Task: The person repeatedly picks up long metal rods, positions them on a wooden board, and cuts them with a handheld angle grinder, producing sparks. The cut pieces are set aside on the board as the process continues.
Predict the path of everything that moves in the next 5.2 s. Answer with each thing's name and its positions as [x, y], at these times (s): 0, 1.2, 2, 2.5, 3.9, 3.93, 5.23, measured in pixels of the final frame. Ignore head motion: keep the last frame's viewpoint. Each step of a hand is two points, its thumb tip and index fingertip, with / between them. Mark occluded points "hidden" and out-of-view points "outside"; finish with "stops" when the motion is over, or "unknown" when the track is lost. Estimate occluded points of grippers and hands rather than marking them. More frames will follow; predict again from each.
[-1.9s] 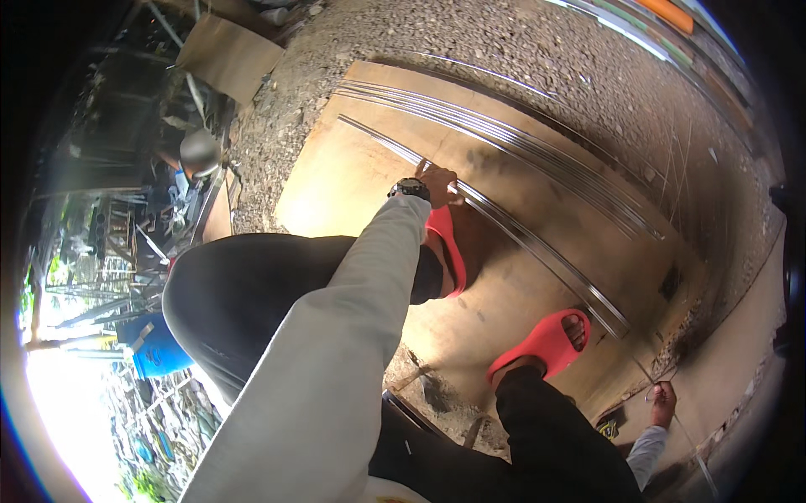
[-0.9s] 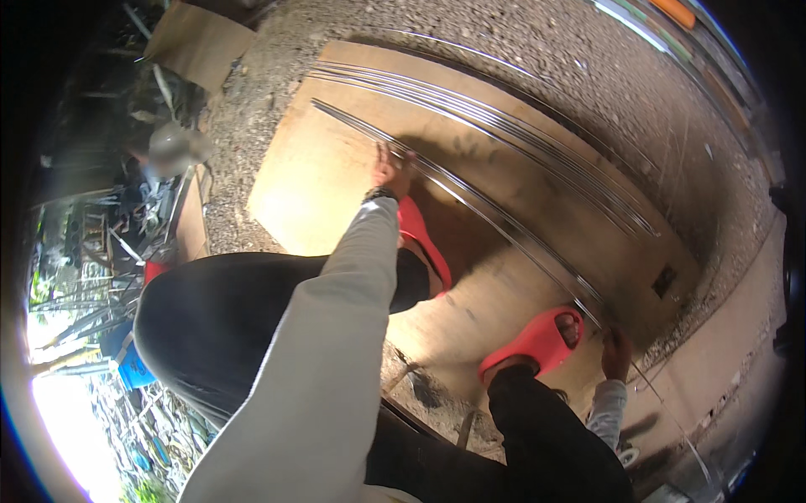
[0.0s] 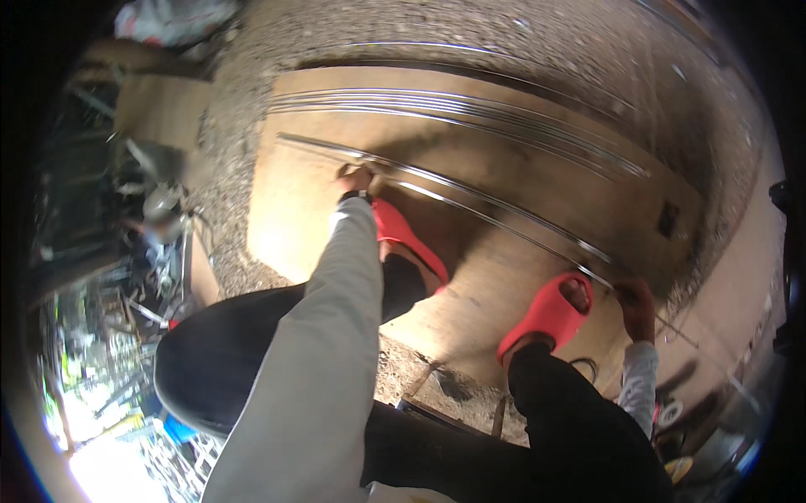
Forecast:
pair of long metal rods: [529, 240] [497, 223] [502, 221] [517, 217] [577, 244] [577, 243] [599, 257]
left hand: [364, 170]/[360, 165] [351, 161]/[336, 160] [344, 155]/[334, 156] [363, 153]/[354, 152] [547, 239]/[559, 228] [548, 238]/[559, 227] [553, 227]/[550, 216]
right hand: [618, 295]/[618, 287] [606, 281]/[606, 272] [603, 277]/[600, 267] [613, 275]/[610, 265] [600, 268]/[602, 260] [601, 267]/[604, 258] [601, 258]/[614, 255]

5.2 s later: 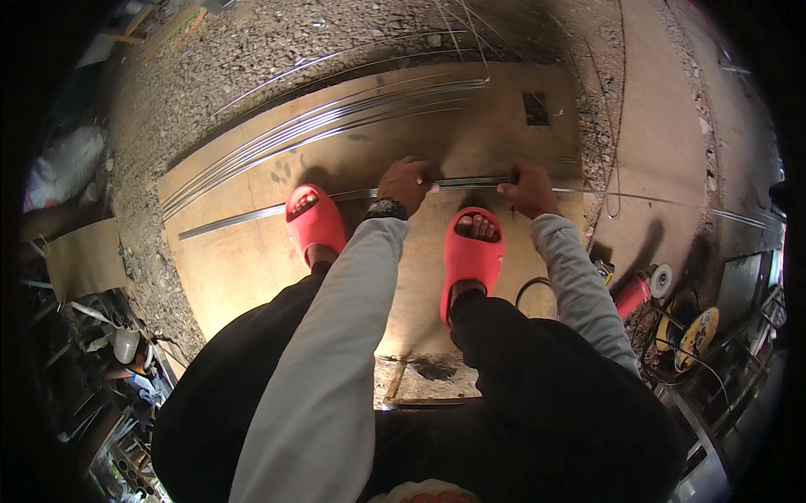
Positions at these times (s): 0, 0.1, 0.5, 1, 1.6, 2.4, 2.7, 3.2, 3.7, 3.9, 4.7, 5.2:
red angle grinder: [636, 293] [636, 293] [636, 293] [636, 293] [636, 293] [636, 293] [636, 293] [647, 222] [612, 235] [612, 245] [571, 243] [568, 244]
pair of long metal rods: [485, 187] [488, 187] [521, 185] [516, 185] [522, 182] [496, 189] [509, 189] [515, 180] stops
left hand: [435, 186]/[427, 179] [434, 186]/[426, 179] [435, 186]/[426, 181] [429, 188]/[421, 183] [450, 186]/[438, 182] [479, 192]/[471, 179] [510, 194]/[505, 176] [606, 291]/[609, 286] [581, 289]/[587, 260] [534, 228]/[535, 204] [493, 179]/[492, 174] [491, 180]/[491, 175]
right hand: [499, 187]/[511, 177] [502, 187]/[513, 178] [588, 174]/[588, 163] [541, 187]/[542, 182] [537, 187]/[539, 180] [598, 239]/[603, 237] [622, 241]/[624, 240] [677, 221]/[651, 183] [638, 203]/[619, 197] [610, 223]/[622, 208] [552, 236]/[576, 204] [551, 236]/[573, 203]

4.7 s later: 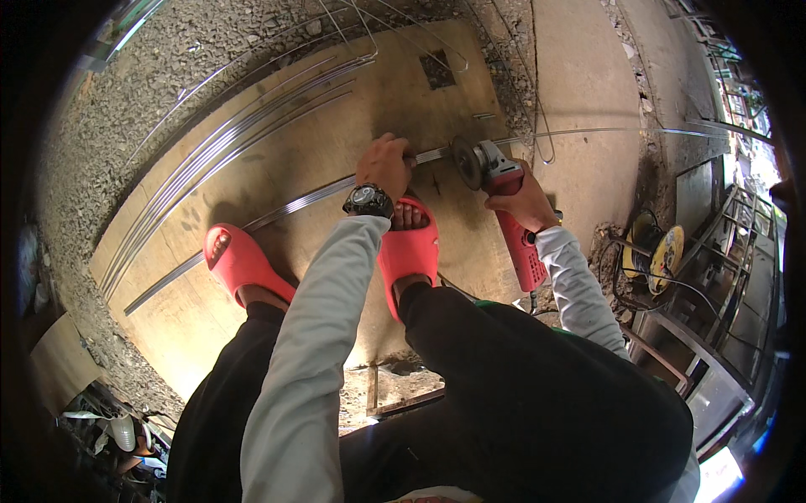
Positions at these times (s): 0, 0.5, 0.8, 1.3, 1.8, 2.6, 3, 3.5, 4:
red angle grinder: [510, 207] [507, 209] [504, 210] [503, 209] [504, 208] [501, 210] [499, 207] [543, 205] [563, 188]
pair of long metal rods: [435, 157] [433, 158] [433, 158] [430, 160] [431, 163] [424, 168] [629, 145] stops
left hand: [411, 160]/[409, 155] [409, 161]/[408, 156] [407, 162]/[407, 156] [406, 162]/[407, 157] [406, 161]/[408, 156] [406, 163]/[406, 158] [404, 162]/[405, 154] [504, 255]/[506, 198] [538, 263]/[544, 188]
right hand: [488, 205]/[507, 165] [486, 205]/[505, 164] [482, 205]/[503, 166] [479, 199]/[499, 166] [475, 189]/[496, 160] [474, 195]/[491, 165] [476, 196]/[498, 164] [552, 175]/[531, 170] [585, 150]/[555, 141]

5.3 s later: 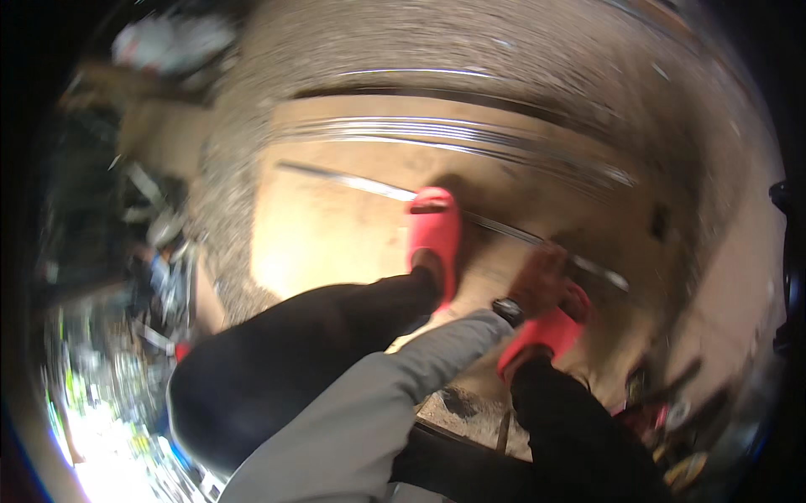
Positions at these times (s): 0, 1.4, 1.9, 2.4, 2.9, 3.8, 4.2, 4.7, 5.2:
red angle grinder: [642, 419] [647, 405] [672, 395] stops
pair of long metal rods: [734, 333] [734, 333] [734, 333] [688, 309] [579, 256] [630, 253] [560, 247] [503, 255] [492, 252]
left hand: [555, 282]/[555, 250] [557, 263]/[556, 234] [568, 230]/[567, 211] [647, 315]/[659, 288] [505, 218]/[501, 213] [388, 190]/[388, 186] [384, 206]/[384, 200] [379, 220]/[375, 210] [444, 225]/[441, 205]
right hand: [644, 379]/[651, 381] [640, 392]/[653, 413] [673, 319]/[683, 300] [663, 311]/[661, 305] [691, 319]/[694, 318] [640, 265]/[645, 261] [642, 286]/[642, 279] [624, 294]/[628, 290] [599, 282]/[604, 281]

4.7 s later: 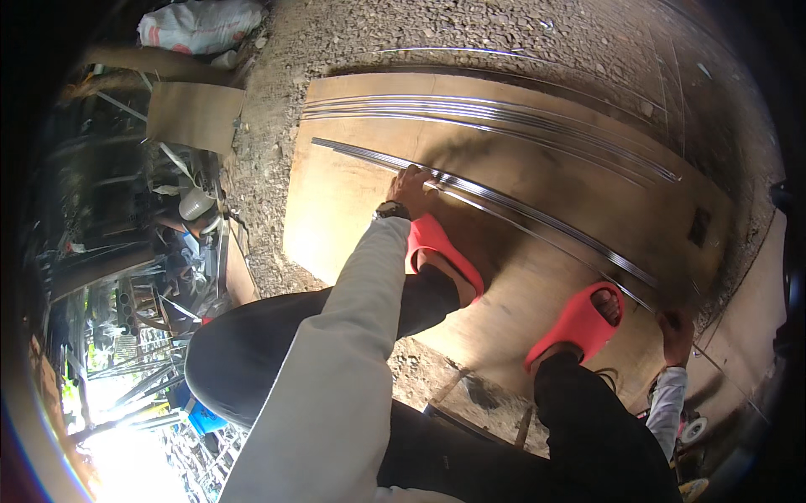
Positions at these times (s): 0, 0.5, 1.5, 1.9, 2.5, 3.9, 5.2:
pair of long metal rods: [567, 253] [564, 245] [583, 256] [588, 256] [587, 259] [616, 273] [626, 275]
left hand: [434, 189]/[432, 179] [503, 207]/[503, 186] [561, 246]/[573, 220] [559, 258]/[572, 230] [569, 249]/[567, 245] [573, 239]/[572, 236] [568, 235]/[569, 231]
right hand: [662, 317]/[667, 314] [642, 299]/[647, 300] [627, 282]/[631, 283] [626, 281]/[630, 281] [628, 285]/[631, 281] [674, 317]/[681, 302] [667, 301]/[676, 293]

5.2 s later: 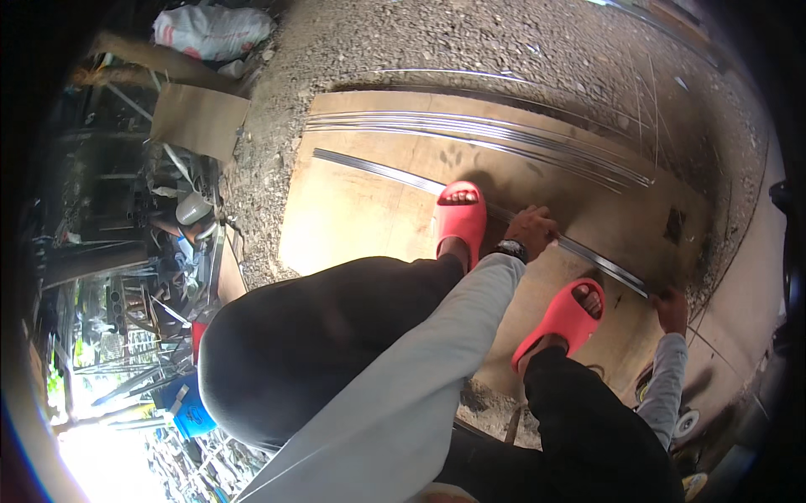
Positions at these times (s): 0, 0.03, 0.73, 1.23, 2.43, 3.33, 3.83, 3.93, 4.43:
red angle grinder: [680, 428] [680, 428] [680, 428] [658, 422] [685, 349] [649, 341] stops
pair of long metal rods: [604, 269] [601, 269] [669, 286] [674, 287] [674, 287] [633, 275] stops
left hand: [549, 238]/[549, 234] [549, 237]/[550, 234] [535, 225]/[534, 220] [588, 255]/[589, 246] [619, 395]/[642, 373] [613, 267]/[616, 261] [613, 265]/[611, 253] stops
right hand: [648, 296]/[657, 288] [648, 296]/[656, 289] [681, 318]/[689, 312] [665, 407]/[672, 418] [697, 336]/[686, 325] [632, 337]/[650, 319] stops

